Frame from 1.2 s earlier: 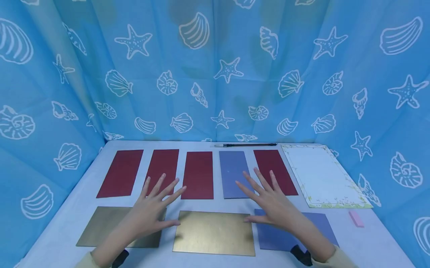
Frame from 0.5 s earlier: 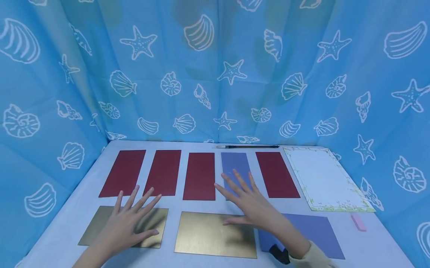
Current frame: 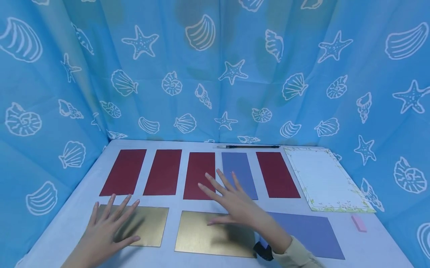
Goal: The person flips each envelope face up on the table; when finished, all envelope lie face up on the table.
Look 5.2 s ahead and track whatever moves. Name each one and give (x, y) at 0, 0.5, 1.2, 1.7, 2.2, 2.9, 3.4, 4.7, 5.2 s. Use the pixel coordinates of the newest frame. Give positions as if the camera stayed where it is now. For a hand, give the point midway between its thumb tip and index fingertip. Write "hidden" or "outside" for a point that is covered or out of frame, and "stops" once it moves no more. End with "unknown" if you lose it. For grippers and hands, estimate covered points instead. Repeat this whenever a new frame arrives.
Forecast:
gold envelope: (127, 226) (127, 226) (127, 226) (127, 226) (126, 226) (125, 230) (125, 231) (115, 227) (119, 225)
left hand: (148, 215) (125, 220) (99, 228) (100, 230) (106, 230) (105, 235) (103, 236) (81, 228) (85, 222)
right hand: (207, 201) (191, 203) (165, 219) (153, 230) (157, 236) unknown

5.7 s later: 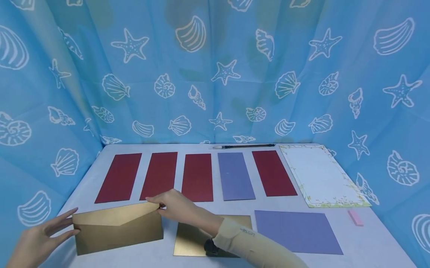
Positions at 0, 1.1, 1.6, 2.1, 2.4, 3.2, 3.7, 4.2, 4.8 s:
gold envelope: (118, 228) (125, 232) (125, 233) (124, 233) stops
left hand: (86, 220) (103, 218) (98, 233) (102, 252) (99, 252) (108, 247) (127, 240) (150, 238) (171, 236)
right hand: (158, 203) (163, 210) (166, 217) (166, 228) (164, 229) (169, 223) (181, 223) (191, 223) (209, 223)

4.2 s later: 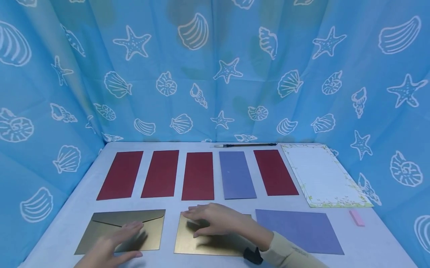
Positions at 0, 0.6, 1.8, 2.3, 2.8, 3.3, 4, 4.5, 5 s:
gold envelope: (215, 234) (215, 234) (216, 234) (215, 235) (215, 237) (214, 228) (212, 224) (211, 223) (210, 221)
left hand: (151, 236) (172, 234) (190, 238) (189, 239) (189, 241) (188, 233) (181, 221) (181, 215) (182, 210)
right hand: (193, 221) (210, 222) (244, 238) unknown

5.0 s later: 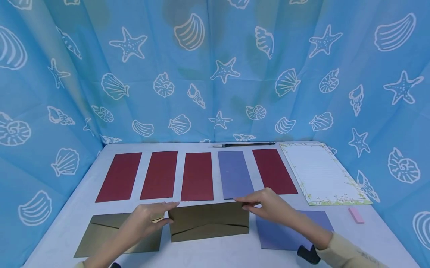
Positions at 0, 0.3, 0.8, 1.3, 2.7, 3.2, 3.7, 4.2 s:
gold envelope: (209, 221) (210, 224) (213, 227) stops
left hand: (180, 211) (182, 210) (186, 211) (187, 213) (185, 231) (188, 228) (209, 225) (237, 227)
right hand: (242, 202) (241, 204) (244, 207) (242, 210) (242, 226) (247, 226) (262, 226) (280, 228)

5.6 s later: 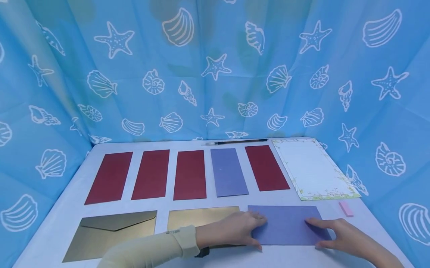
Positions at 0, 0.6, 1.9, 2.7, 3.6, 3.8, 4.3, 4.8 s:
purple envelope: (289, 226) (289, 226) (294, 216) (292, 218) (290, 220) (289, 222) (290, 226) (289, 226)
left hand: (267, 230) (265, 234) (267, 215) (263, 205) (258, 205) (257, 207) (255, 209) (258, 225)
right hand: (309, 230) (309, 232) (326, 210) (317, 202) (312, 203) (310, 205) (307, 208) (308, 218)

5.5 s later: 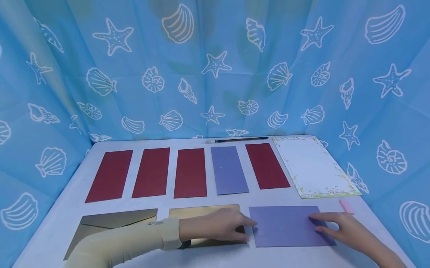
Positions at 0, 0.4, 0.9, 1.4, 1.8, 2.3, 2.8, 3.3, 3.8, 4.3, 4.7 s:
left hand: (255, 229) (242, 231) (255, 212) (267, 191) (266, 187) (267, 185) (269, 181) (267, 180) (266, 186) (264, 185) (269, 182)
right hand: (311, 222) (310, 222) (310, 203) (300, 183) (294, 177) (286, 174) (280, 179) (280, 181) (282, 180) (291, 176) (291, 175)

